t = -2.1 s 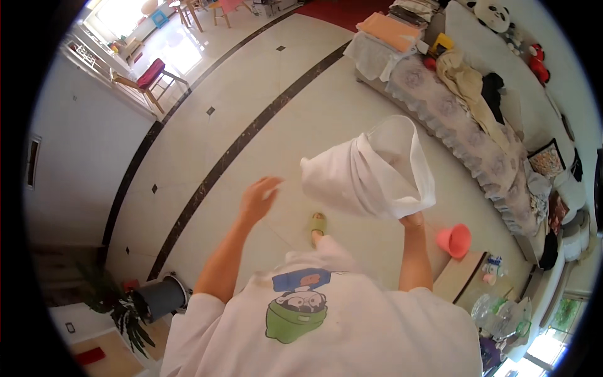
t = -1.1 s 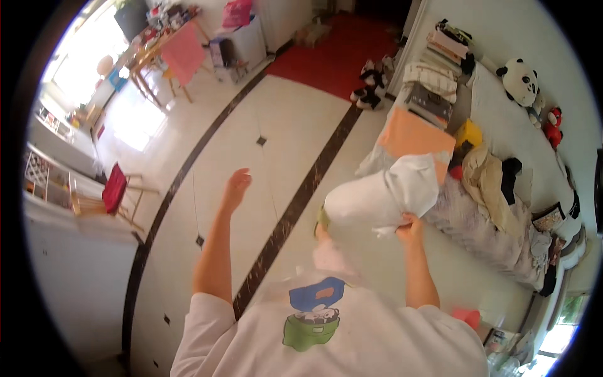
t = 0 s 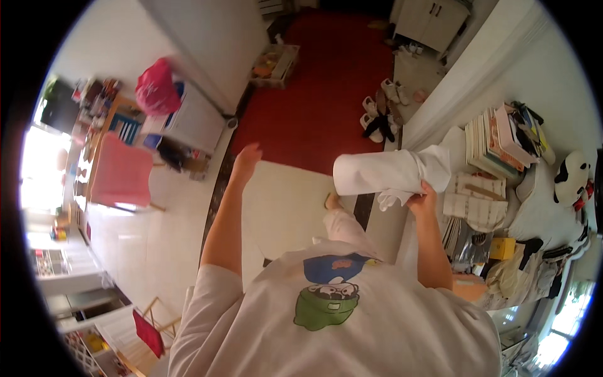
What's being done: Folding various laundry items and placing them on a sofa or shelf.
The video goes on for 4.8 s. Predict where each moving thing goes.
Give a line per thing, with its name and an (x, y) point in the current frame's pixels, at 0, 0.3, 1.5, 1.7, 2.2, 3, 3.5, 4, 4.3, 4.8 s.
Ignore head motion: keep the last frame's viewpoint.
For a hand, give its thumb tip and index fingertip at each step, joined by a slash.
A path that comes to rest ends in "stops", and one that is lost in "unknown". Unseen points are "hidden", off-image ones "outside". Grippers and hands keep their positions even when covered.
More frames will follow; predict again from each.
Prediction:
white cloth bag: (394, 174) (379, 94) (430, 68) (442, 54) (450, 54) (489, 65) (495, 61) (507, 55) (513, 65) (531, 83)
white door with hanging ornaments: hidden (506, 41) (506, 41) (506, 41) (506, 41) (542, 46) (545, 55) (546, 74) (544, 79) (544, 80)
left hand: (258, 154)/(256, 146) (256, 149)/(254, 147) (315, 25)/(313, 26) (312, 18)/(308, 22) (463, 16)/(465, 18) (524, 32)/(523, 26) (534, 46)/(534, 40) (550, 72)/(551, 75) (554, 84)/(556, 89) (554, 94)/(556, 100)
right hand: (420, 184)/(418, 180) (408, 117)/(403, 115) (433, 79)/(432, 85) (443, 66)/(441, 71) (443, 64)/(444, 70) (477, 72)/(478, 78) (484, 69)/(486, 74) (501, 63)/(502, 68) (507, 72)/(509, 76) (520, 86)/(521, 89)

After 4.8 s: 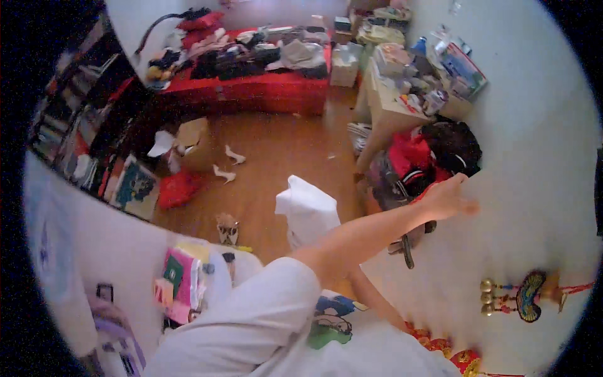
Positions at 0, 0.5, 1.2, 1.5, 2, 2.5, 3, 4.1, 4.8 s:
white cloth bag: (309, 213) (395, 114) (470, 124) (447, 136) (450, 159) (458, 155) hidden hidden hidden
left hand: (473, 209)/(465, 188) (265, 147)/(269, 137) (243, 142)/(242, 140) (270, 123)/(266, 123) (247, 143)/(240, 145) (241, 115)/(238, 118) (223, 117)/(224, 119) (213, 103)/(216, 107) (229, 94)/(227, 98)
right hand: (328, 251)/(326, 241) (427, 149)/(431, 141) (489, 161)/(489, 161) (444, 157)/(463, 154) (447, 179)/(453, 176) (413, 177)/(416, 184) (317, 93)/(320, 94) (307, 97)/(307, 97) (292, 80)/(293, 83)

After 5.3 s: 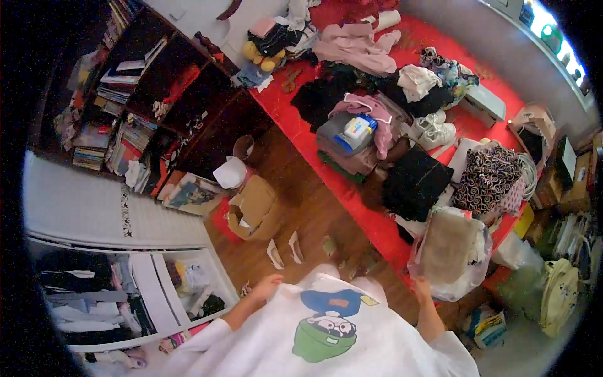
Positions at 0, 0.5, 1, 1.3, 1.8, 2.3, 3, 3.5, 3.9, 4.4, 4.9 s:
left hand: (280, 284)/(282, 280) (279, 285)/(281, 281) (279, 284)/(282, 278) (278, 282)/(281, 279) (277, 281)/(280, 278) (275, 277)/(278, 273) (274, 263)/(280, 263) (285, 246)/(290, 248) (335, 218)/(337, 222) (387, 215)/(386, 221) (386, 223)/(390, 226)
right hand: (414, 278)/(413, 278) (411, 277)/(411, 275) (410, 275)/(410, 273) (409, 272)/(409, 269) (406, 276)/(406, 273) (405, 284)/(404, 282) (409, 287)/(410, 283) (407, 292)/(410, 290) (388, 319)/(390, 318) (343, 326)/(344, 325) (328, 296)/(329, 296)

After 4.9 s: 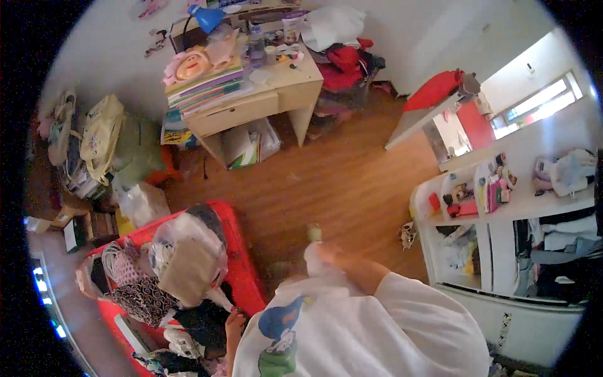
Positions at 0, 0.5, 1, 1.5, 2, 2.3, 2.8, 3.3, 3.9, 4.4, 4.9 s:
white door with hanging ornaments: (462, 94) (462, 94) (462, 94) (462, 94) (462, 94) (462, 94) (462, 94) (462, 94) (462, 94) (462, 94) (476, 71)
left hand: (239, 316)/(237, 311) (262, 313)/(263, 310) (291, 293)/(293, 291) (298, 297)/(300, 295) (300, 305)/(302, 303) (302, 307)/(305, 305) (311, 307)/(312, 305) (319, 296)/(312, 295) (316, 309)/(313, 306) (244, 274)/(244, 273) (341, 160)/(337, 153)
right hand: (317, 254)/(317, 253) (330, 237)/(327, 233) (388, 222)/(385, 221) (371, 222)/(369, 220) (374, 221)/(374, 222) (374, 221)/(373, 223) (367, 218)/(366, 217) (376, 210)/(376, 211) (374, 209)/(369, 204) (407, 196)/(407, 192) (494, 84)/(500, 88)

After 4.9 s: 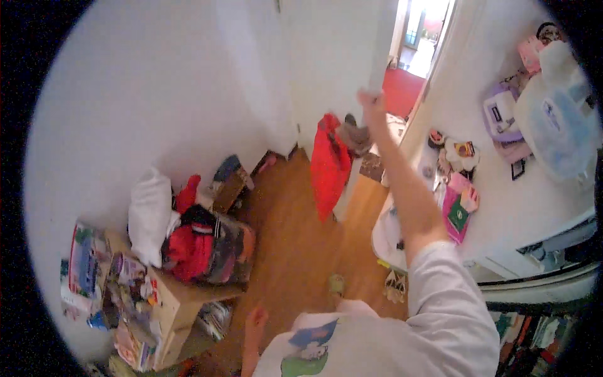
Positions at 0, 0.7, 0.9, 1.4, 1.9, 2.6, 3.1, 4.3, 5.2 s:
white door with hanging ornaments: (337, 85) (227, 85) (227, 85) (227, 85) (227, 85) (227, 85) (227, 85) (227, 85) hidden
left hand: (264, 317)/(260, 310) (225, 167)/(219, 164) (239, 185)/(235, 187) (285, 159)/(283, 164) (306, 131)/(306, 137) (345, 59)/(344, 64) (332, 56)/(331, 60) (318, 36)/(318, 40) (274, 35)/(273, 39)
right hand: (357, 100)/(374, 89) (357, 148)/(359, 141) (382, 167)/(382, 166) (354, 108)/(353, 109) (399, 109)/(400, 111) (371, 55)/(371, 56) (380, 51)/(380, 53) (302, 35)/(300, 37) (255, 38)/(257, 42)

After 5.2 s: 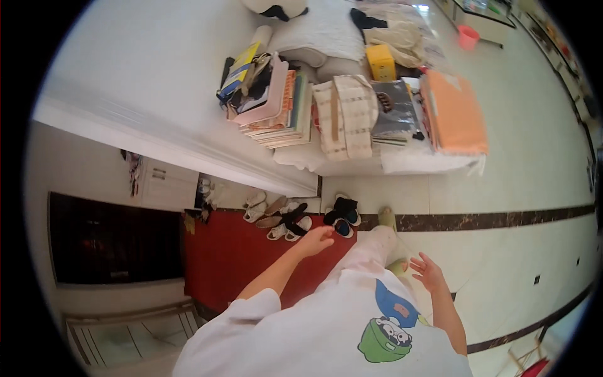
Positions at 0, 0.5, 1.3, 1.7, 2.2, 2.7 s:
orange patterned cloth: (285, 102) (285, 102) (285, 102) (297, 109) (300, 107) (363, 86)
left hand: (332, 242)/(332, 231) (339, 121)/(323, 113) (261, 113)/(271, 121) (261, 116)/(269, 120) stops
right hand: (426, 257)/(419, 255) (435, 179)/(433, 182) (328, 93)/(325, 95) (295, 82)/(297, 83) (295, 79)/(294, 82) (358, 62)/(350, 64)

